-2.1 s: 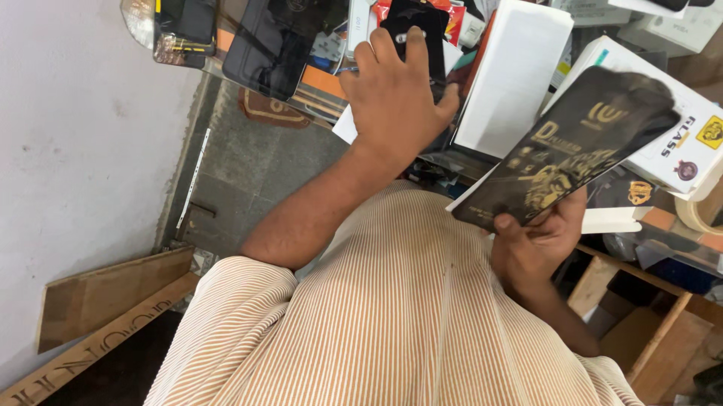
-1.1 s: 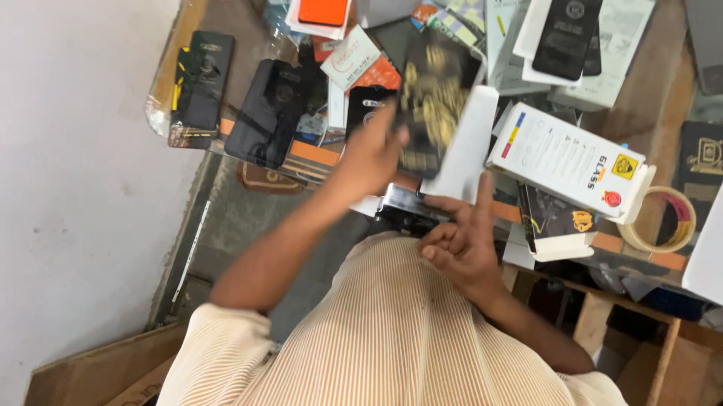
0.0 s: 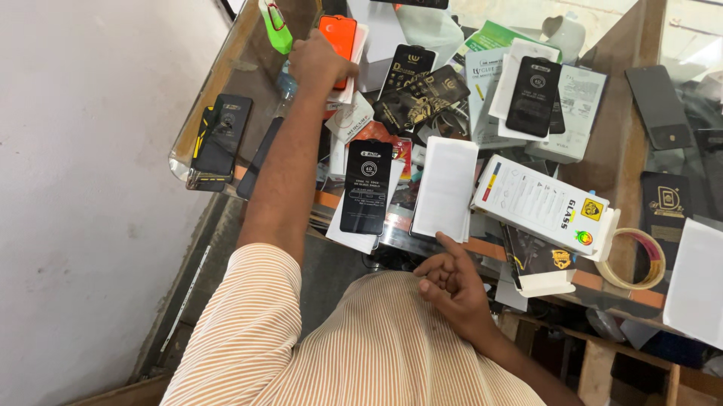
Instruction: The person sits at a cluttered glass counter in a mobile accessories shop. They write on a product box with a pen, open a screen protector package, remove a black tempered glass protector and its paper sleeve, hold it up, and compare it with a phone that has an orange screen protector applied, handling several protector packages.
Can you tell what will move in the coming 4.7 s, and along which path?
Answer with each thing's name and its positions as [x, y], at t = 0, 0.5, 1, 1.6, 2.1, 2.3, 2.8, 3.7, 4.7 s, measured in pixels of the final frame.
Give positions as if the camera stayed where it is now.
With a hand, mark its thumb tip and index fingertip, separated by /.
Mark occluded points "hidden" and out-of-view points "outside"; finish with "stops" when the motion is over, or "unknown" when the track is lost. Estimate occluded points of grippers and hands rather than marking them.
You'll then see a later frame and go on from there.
stack of orange screen protectors in sleeves: [339, 54] [330, 55] [333, 58] [361, 69] [425, 226] [429, 228] [439, 244] [424, 244] [440, 245]
left hand: [362, 71]/[317, 30] [356, 70]/[312, 18] [358, 83]/[308, 14] [380, 97]/[329, 27] [384, 229]/[402, 209] [382, 225]/[427, 232] [399, 238]/[440, 242] [386, 234]/[429, 237] [413, 247]/[432, 230]
right hand: [425, 283]/[438, 234] [427, 291]/[440, 244] [416, 288]/[425, 241] [426, 284]/[434, 239] [441, 289]/[440, 253] [455, 289]/[459, 244] [479, 310]/[500, 257] [449, 332]/[492, 257] [446, 332]/[495, 261]

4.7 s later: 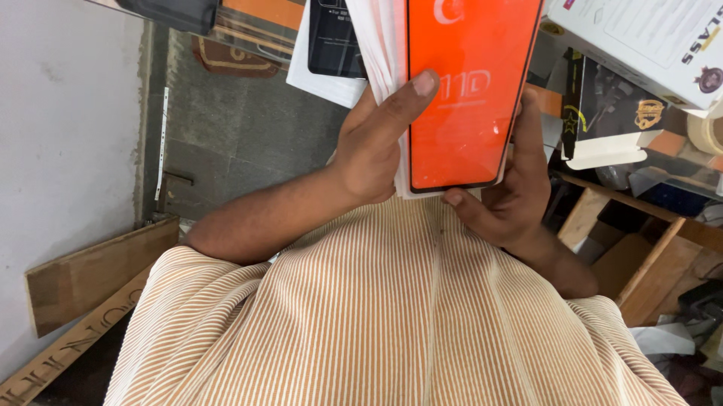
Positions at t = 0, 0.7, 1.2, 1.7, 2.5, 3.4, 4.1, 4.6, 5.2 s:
stack of orange screen protectors in sleeves: [463, 77] [459, 78] [455, 84] [468, 91] [482, 97] [493, 111] [521, 102] [490, 156] [432, 204]
left hand: [422, 81]/[450, 52] [422, 75]/[459, 65] [417, 83]/[451, 62] [424, 100]/[457, 81] [433, 127]/[454, 95] [452, 139]/[463, 113] [424, 105]/[456, 95] [459, 197]/[476, 127] [421, 251]/[451, 214]
right hand: [450, 191]/[532, 99] [462, 289]/[499, 228] [439, 357]/[452, 346] [403, 359]/[435, 288] [535, 128]/[546, 107] [535, 133]/[538, 108] [583, 132]/[584, 92] [457, 196]/[465, 154] [461, 234]/[481, 223]

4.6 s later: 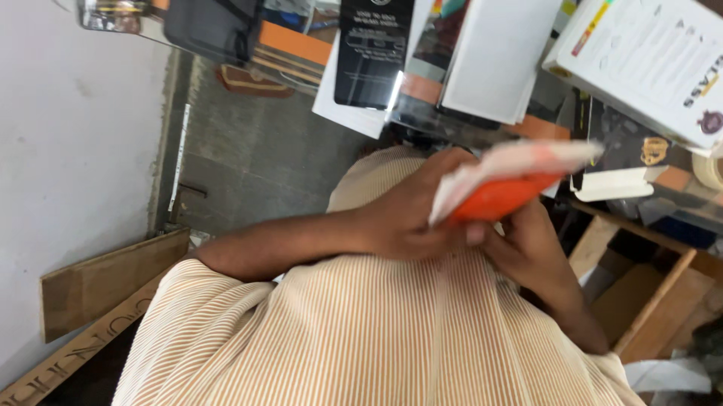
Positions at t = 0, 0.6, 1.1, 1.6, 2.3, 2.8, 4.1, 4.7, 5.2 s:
stack of orange screen protectors in sleeves: [506, 189] [450, 235] [423, 226] [625, 216] [651, 232] [660, 234] [668, 298] [628, 207] [670, 210]
white GLASS product box: [644, 62] [644, 62] [644, 62] [644, 62] [644, 62] [644, 62] [450, 185] [405, 199] [435, 210]
black 6D screen protector: [374, 34] [374, 34] [374, 34] [374, 34] outside [372, 23] stops
white paper sleeve: [364, 62] [364, 62] [364, 62] [364, 62] [401, 18] [359, 50] stops
left hand: [476, 229]/[493, 163] [442, 284]/[474, 250] [420, 277]/[493, 242] [419, 80]/outside [381, 56]/outside outside [468, 228]/[506, 135] [434, 243]/[457, 156] [453, 263]/[506, 174]
right hand: [472, 225]/[480, 184] [476, 263]/[497, 254] [468, 264]/[442, 223] [596, 287]/[546, 214] [630, 306]/[594, 225] [647, 307]/[600, 226] [717, 303]/[687, 274] [708, 276]/[642, 134] [670, 257]/[635, 149]

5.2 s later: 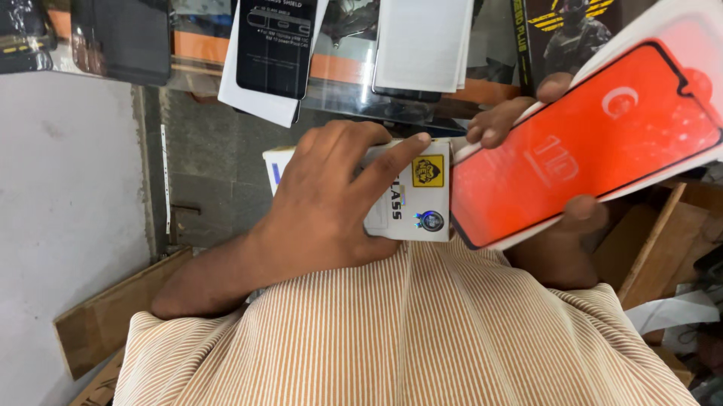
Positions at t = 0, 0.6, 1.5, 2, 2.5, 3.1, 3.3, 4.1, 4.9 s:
stack of orange screen protectors in sleeves: [582, 149] [584, 190] [492, 58] [396, 134] [436, 157] [433, 152] hidden hidden [302, 123]
white GLASS product box: [367, 189] [396, 183] [419, 182] [405, 173] [420, 179] [422, 171] [417, 170] [434, 188] [337, 158]
left hand: [399, 238]/[421, 142] [413, 238]/[447, 154] [456, 216]/[360, 107] [416, 178]/[365, 94] [423, 208]/[412, 155] [439, 194]/[442, 142] [446, 162]/[434, 137] [485, 164]/[492, 153] [291, 123]/[262, 121]
right hand: [583, 197]/[547, 93] [508, 223]/[591, 114] [515, 114]/outside [460, 152]/[441, 127] [471, 188]/[490, 132] [504, 166]/[494, 146] [505, 161]/[496, 138] [526, 192]/[506, 157] [386, 184]/[411, 104]

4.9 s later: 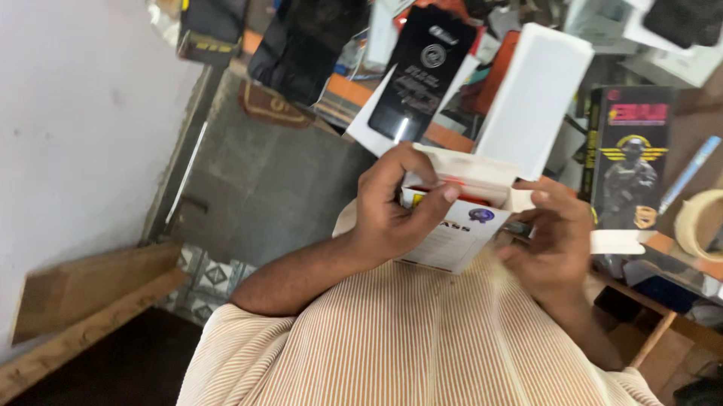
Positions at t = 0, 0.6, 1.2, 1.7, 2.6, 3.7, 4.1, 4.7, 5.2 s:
white GLASS product box: [454, 220] [534, 219] [585, 197] [619, 190] stops
black 6D screen protector: [423, 74] [423, 74] [423, 74] [423, 74] [423, 74] [413, 90] [411, 89] [509, 244] [536, 267]
white paper sleeve: [411, 96] [411, 96] [411, 96] [411, 96] [411, 96] [406, 108] [408, 108] [485, 230] [482, 220]
left hand: [456, 189]/[432, 181] [502, 255]/[516, 139] [486, 120]/[503, 75] [483, 174]/[479, 183] [219, 199]/[239, 143] [398, 79]/[397, 57] [396, 64]/[399, 63] [480, 261]/[487, 248] [456, 213]/[461, 209]
right hand: [494, 253]/[538, 201] [589, 241]/[644, 207] [588, 251]/[658, 256] [561, 280]/[587, 243] [442, 241]/[449, 229] [456, 237]/[464, 230] [451, 234]/[459, 222] [535, 236]/[550, 213] [576, 252]/[576, 236]

